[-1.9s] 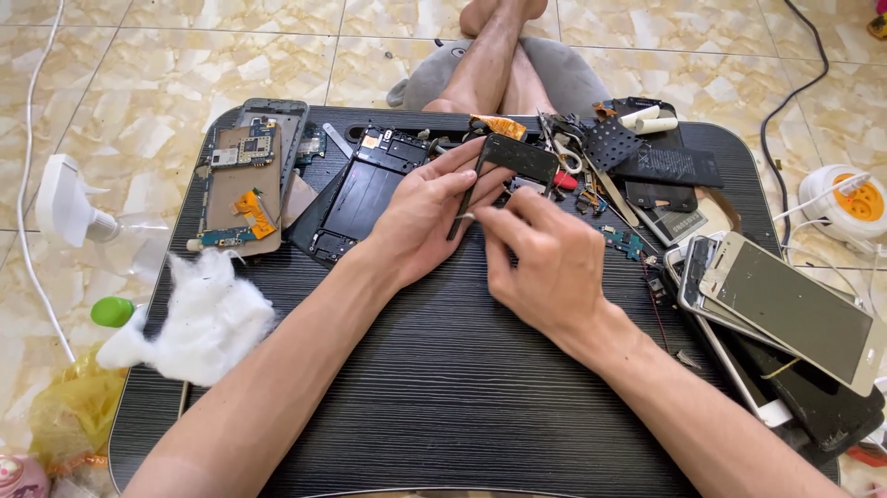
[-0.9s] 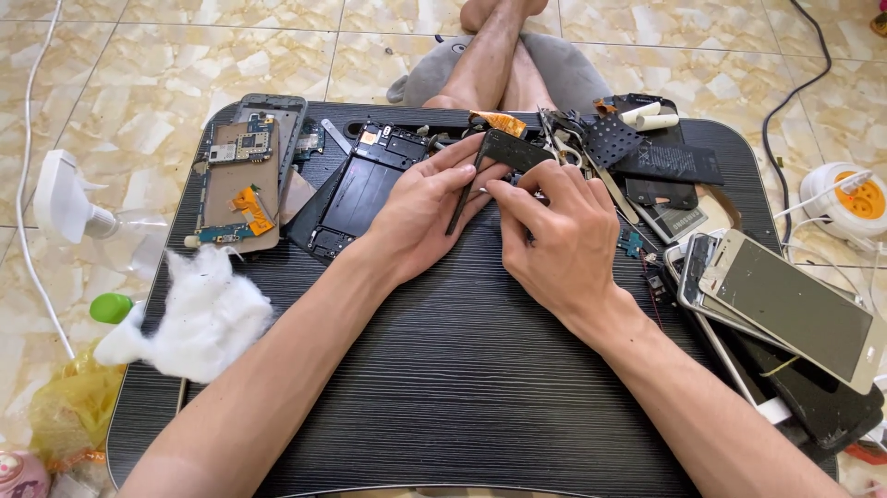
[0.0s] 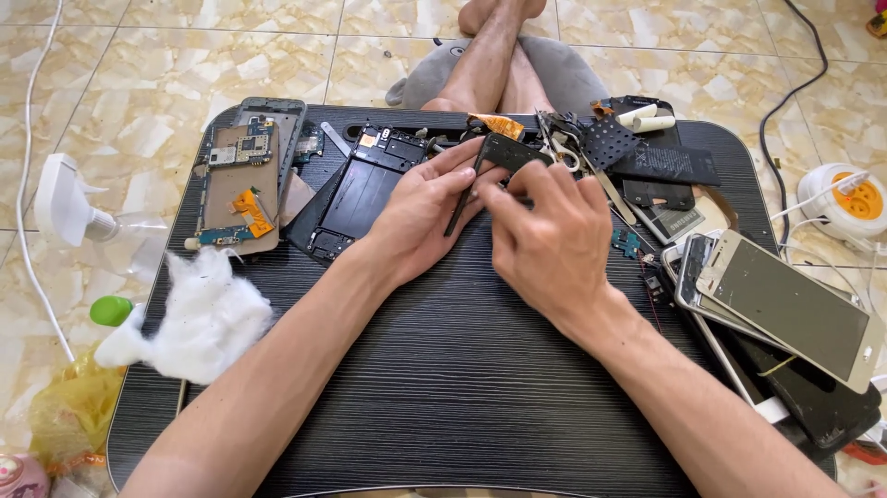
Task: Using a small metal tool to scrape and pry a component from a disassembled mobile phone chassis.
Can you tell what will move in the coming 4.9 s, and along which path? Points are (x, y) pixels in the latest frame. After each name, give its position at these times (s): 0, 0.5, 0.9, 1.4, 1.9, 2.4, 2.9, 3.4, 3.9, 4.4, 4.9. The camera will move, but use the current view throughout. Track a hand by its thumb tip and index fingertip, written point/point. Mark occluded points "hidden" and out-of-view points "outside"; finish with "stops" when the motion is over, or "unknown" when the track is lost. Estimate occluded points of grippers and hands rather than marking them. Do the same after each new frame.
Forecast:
black plastic phone chassis frame: (510, 152) (509, 154) (511, 155) (509, 153) (514, 156) (523, 171) (531, 168) (537, 162) (522, 151) (504, 158) (512, 154)
small metal tweezers: (475, 192) (477, 193) (467, 211) (477, 188) (529, 184) (531, 204) (539, 197) (549, 189) (558, 160) (518, 167) (516, 169)
left hand: (470, 178)/(484, 141) (473, 178)/(488, 141) (472, 179)/(486, 139) (471, 177)/(486, 140) (473, 171)/(493, 136) (441, 171)/(486, 114) (468, 145)/(477, 151) (510, 197)/(515, 162) (491, 209)/(513, 151) (505, 197)/(505, 178) (514, 202)/(525, 157)
right hand: (503, 193)/(480, 194) (503, 198)/(483, 197) (494, 214)/(473, 212) (505, 192)/(482, 188) (520, 186)/(533, 140) (530, 194)/(528, 155) (535, 193)/(541, 157) (542, 188)/(553, 152) (542, 178)/(556, 158) (529, 173)/(520, 164) (529, 176)/(524, 167)

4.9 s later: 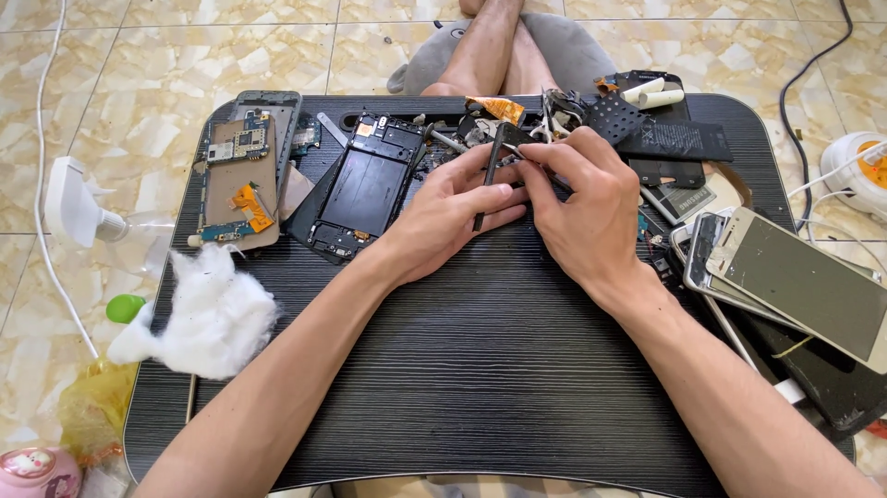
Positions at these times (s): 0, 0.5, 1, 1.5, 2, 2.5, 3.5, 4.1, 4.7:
left hand: (513, 186)/(524, 139) (499, 178)/(522, 143) (498, 178)/(523, 148) (494, 175)/(521, 151) stops
right hand: (528, 158)/(522, 150) (519, 161)/(513, 157) (520, 160)/(519, 160) (517, 165)/(514, 162) (517, 170)/(514, 166) (514, 168)/(512, 164) (519, 168)/(517, 163) (524, 162)/(519, 159) (528, 156)/(527, 155)

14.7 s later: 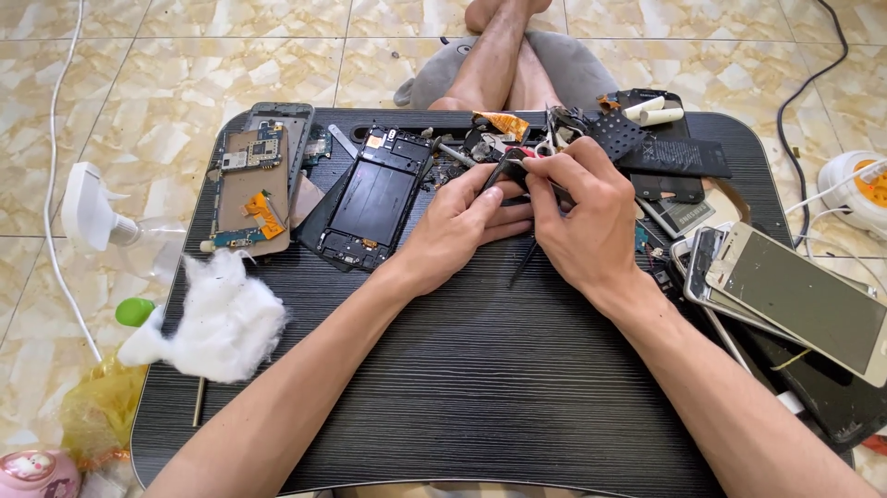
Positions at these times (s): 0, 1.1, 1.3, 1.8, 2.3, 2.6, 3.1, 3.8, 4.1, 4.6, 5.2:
small metal tweezers: (518, 163) (520, 158) (514, 160) (512, 164) (511, 168) (508, 170) (511, 167) (503, 173) (514, 160) stops

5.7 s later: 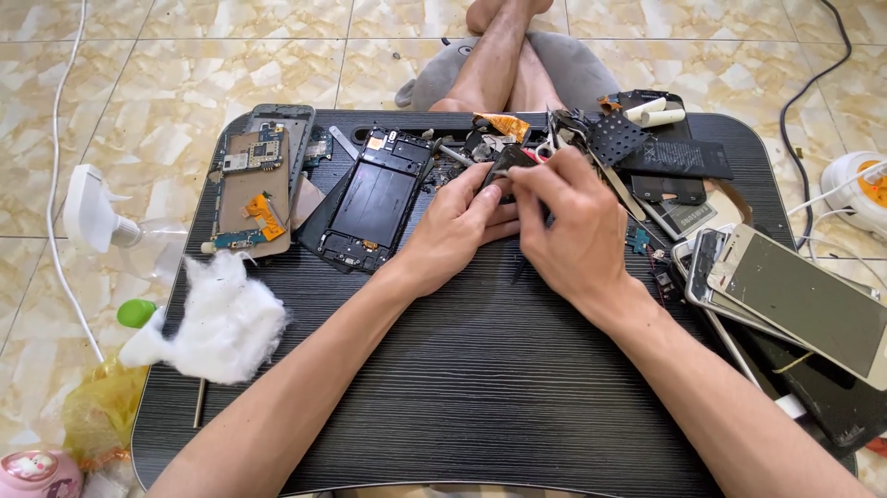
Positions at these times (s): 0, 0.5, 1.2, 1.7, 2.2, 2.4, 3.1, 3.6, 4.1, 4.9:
small metal tweezers: (503, 173) (502, 175) (512, 166) (510, 167) (514, 163) (517, 159) (509, 169) (514, 160) (514, 159) (509, 167)
right hand: (519, 180)/(510, 177) (516, 184)/(510, 179) (527, 170)/(519, 169) (524, 174)/(517, 167) (529, 170)/(518, 167) (529, 166)/(522, 162) (523, 178)/(514, 172) (528, 168)/(521, 162) (529, 167)/(521, 161) (524, 173)/(516, 169)

